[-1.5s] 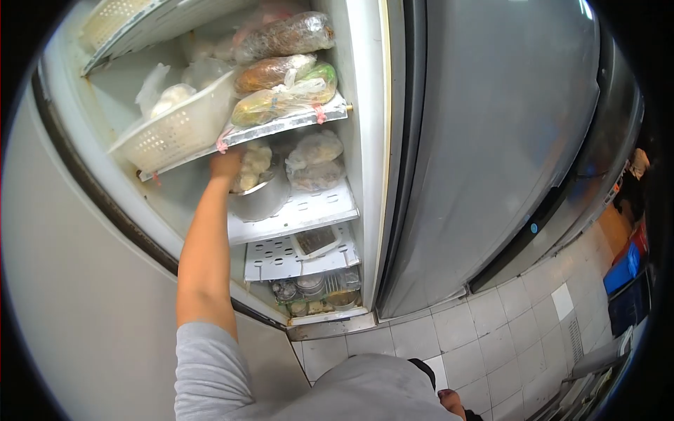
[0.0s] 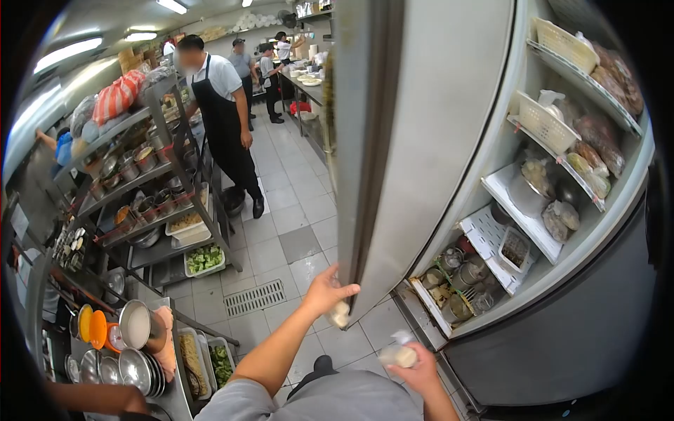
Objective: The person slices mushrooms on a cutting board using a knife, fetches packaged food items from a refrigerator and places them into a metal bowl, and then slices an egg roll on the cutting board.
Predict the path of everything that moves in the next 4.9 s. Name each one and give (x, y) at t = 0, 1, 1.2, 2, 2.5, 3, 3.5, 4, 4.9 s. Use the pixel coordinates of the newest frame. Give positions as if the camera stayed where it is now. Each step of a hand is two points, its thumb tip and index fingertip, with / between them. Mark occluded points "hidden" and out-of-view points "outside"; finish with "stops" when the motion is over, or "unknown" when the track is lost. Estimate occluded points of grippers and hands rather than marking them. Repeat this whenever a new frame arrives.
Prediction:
steel refrigerator door: (405, 158) (512, 240) (512, 240) hidden hidden hidden hidden hidden hidden
small clear bag of scallops: (400, 355) (450, 284) (453, 283) (351, 166) (326, 134) (309, 114) (304, 118) (265, 105) (207, 90)
small clear bag of scallops: (340, 313) (275, 247) (264, 273) (263, 207) (266, 176) (255, 148) (247, 128) (233, 106) (206, 102)
left hand: (360, 288)/(342, 262) (280, 228)/(271, 229) (271, 253)/(261, 257) (271, 195)/(267, 202) (268, 168)/(267, 171) (264, 140)/(263, 141) (247, 122)/(246, 124) (235, 102)/(233, 103) (210, 96)/(209, 98)
right hand: (387, 363)/(396, 349) (448, 289)/(459, 280) (450, 287)/(460, 288) (347, 171)/(353, 171) (344, 162)/(352, 165) (308, 117)/(313, 117) (304, 121)/(309, 122) (289, 115)/(293, 117) (211, 92)/(208, 92)

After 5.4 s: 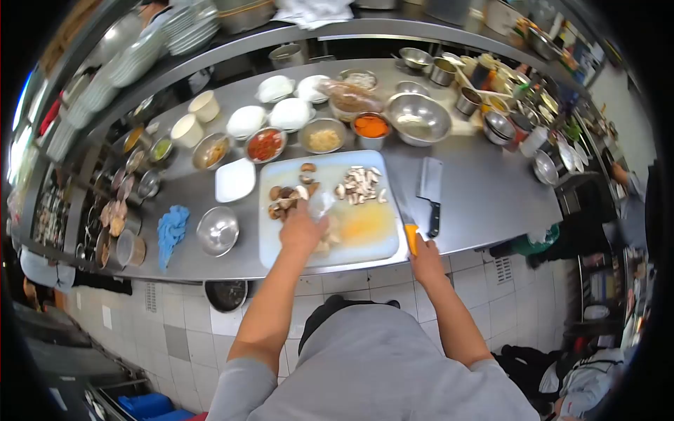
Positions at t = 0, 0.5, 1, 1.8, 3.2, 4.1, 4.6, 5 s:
small clear bag of scallops: (363, 251) (393, 241) (417, 233) stops
small clear bag of scallops: (325, 228) (319, 233) (313, 237) (313, 237) (318, 240) (408, 199) (403, 205) (404, 206)
long knife with orange handle: (408, 223) (450, 246) (425, 280) (415, 284) (433, 275) (453, 266) (409, 258) (402, 248)
left hand: (327, 216)/(304, 203) (358, 195)/(354, 192) (389, 228)/(385, 222) (388, 231)/(388, 227) (310, 244)/(320, 231) (397, 203)/(398, 193) (379, 210)/(375, 208) (379, 208)/(377, 208)
right hand: (411, 257)/(418, 232) (455, 260)/(458, 260) (437, 315)/(445, 292) (423, 322)/(431, 299) (437, 315)/(447, 295) (458, 306)/(470, 285) (427, 304)/(430, 279) (416, 290)/(418, 264)

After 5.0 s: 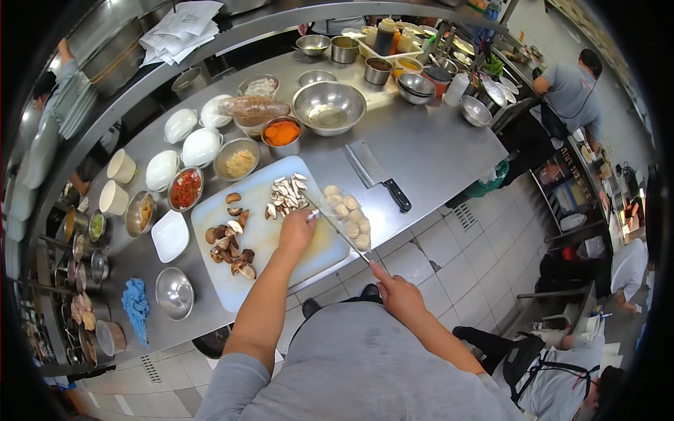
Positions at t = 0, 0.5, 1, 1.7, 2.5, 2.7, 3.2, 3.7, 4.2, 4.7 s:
small clear bag of scallops: (358, 229) (358, 229) (358, 229) (358, 229) (386, 219) (418, 208) (439, 142) (421, 156) (427, 146) (443, 142)
long knife with orange handle: (353, 245) (368, 258) (332, 256) (295, 247) (304, 229) stops
small steel bowl: (174, 293) (174, 293) (174, 293) (178, 280) (184, 269) (173, 276) (417, 172) (421, 158) stops
left hand: (315, 216)/(312, 216) (300, 213)/(297, 211) (242, 260)/(238, 257) (178, 304)/(179, 304) (181, 278)/(187, 281) (182, 292)/(178, 296) (405, 163)/(394, 161) (373, 139)/(369, 134) (411, 143)/(408, 140) (447, 170)/(431, 148)
right hand: (381, 285)/(373, 260) (399, 300)/(396, 276) (371, 290)/(364, 273) (327, 264)/(326, 236) (397, 206)/(384, 202) (428, 191)/(415, 187) (440, 146)/(432, 133) (439, 162)/(439, 150) (443, 139)/(443, 136) (440, 137)/(440, 136)

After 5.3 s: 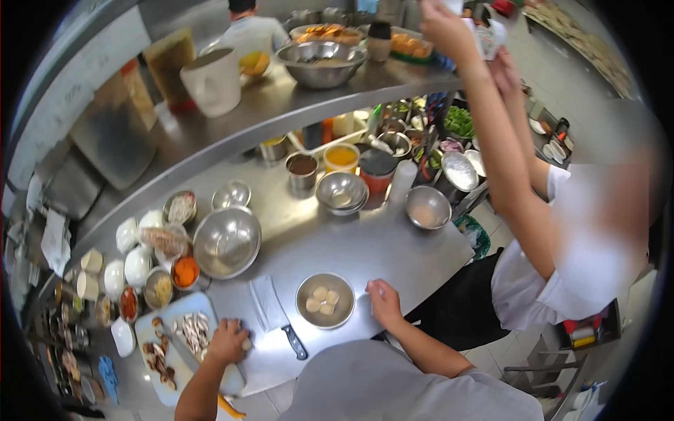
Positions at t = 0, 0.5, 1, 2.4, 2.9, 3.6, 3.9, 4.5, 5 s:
small clear bag of scallops: (244, 343) (251, 309) (325, 302) (354, 309) (395, 311) (414, 323) (403, 311) (491, 236) hidden
small steel bowl: (324, 301) (324, 301) (324, 301) (324, 301) (324, 259) (260, 167) stops
left hand: (242, 346)/(246, 332) (257, 313)/(252, 301) (331, 323)/(325, 306) (300, 281)/(295, 269) (309, 269)/(309, 269) (320, 250)/(322, 246) (399, 309)/(405, 312) (463, 266)/(455, 261) (393, 289)/(385, 288)
right hand: (371, 280)/(369, 288) (376, 289)/(374, 295) (342, 314)/(339, 297) (360, 312)/(347, 298) (396, 311)/(389, 297) (416, 325)/(413, 311) (406, 307)/(407, 292) (495, 236)/(496, 230) (500, 201)/(494, 206)

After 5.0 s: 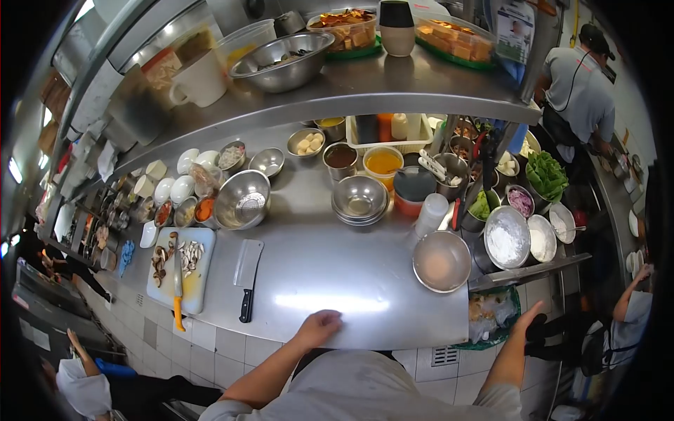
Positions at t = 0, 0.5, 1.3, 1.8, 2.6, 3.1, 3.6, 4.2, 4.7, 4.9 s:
small steel bowl: (266, 162) (266, 162) (299, 187) (308, 320) (202, 374) (173, 369) (141, 306) (154, 288) (193, 301) (204, 290)
left hand: (340, 320)/(339, 314) (305, 190)/(297, 174) (296, 207)/(296, 205) (276, 321)/(294, 309) (216, 387)/(215, 382) (181, 385)/(180, 382) (144, 328)/(141, 322) (79, 164)/(81, 160) (124, 229)/(125, 223) (174, 271)/(178, 261)
right hand: (542, 299)/(536, 299) (405, 406)/(413, 406) (428, 378)/(437, 377) (418, 400)/(424, 401) (253, 379)/(251, 364) (197, 380)/(191, 370) (156, 321)/(155, 311) (159, 309)/(158, 301) (191, 319)/(191, 317) (203, 310)/(201, 307)

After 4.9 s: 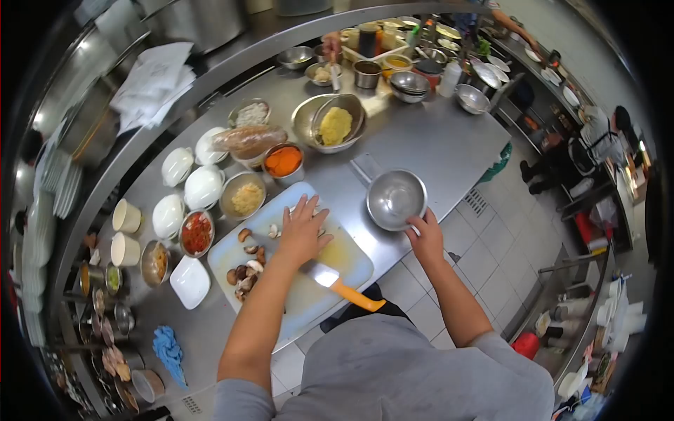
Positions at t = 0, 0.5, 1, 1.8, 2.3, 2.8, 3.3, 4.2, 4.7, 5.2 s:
small steel bowl: (397, 200) (390, 137) (385, 134) (389, 137) stops
pile of sliced mushrooms: (314, 218) (297, 235) (288, 238) (284, 233) (290, 240) stops
left hand: (327, 235)/(324, 216) (314, 230)/(306, 222) (347, 237)/(344, 223) (310, 243)/(306, 237) (296, 260)/(289, 250) (255, 263)/(244, 250) unknown
right hand: (409, 227)/(411, 218) (395, 149)/(401, 144) (391, 150)/(396, 143) (411, 180)/(415, 171) (460, 185)/(460, 184) (462, 209)/(467, 205) (428, 296)/(434, 287) unknown

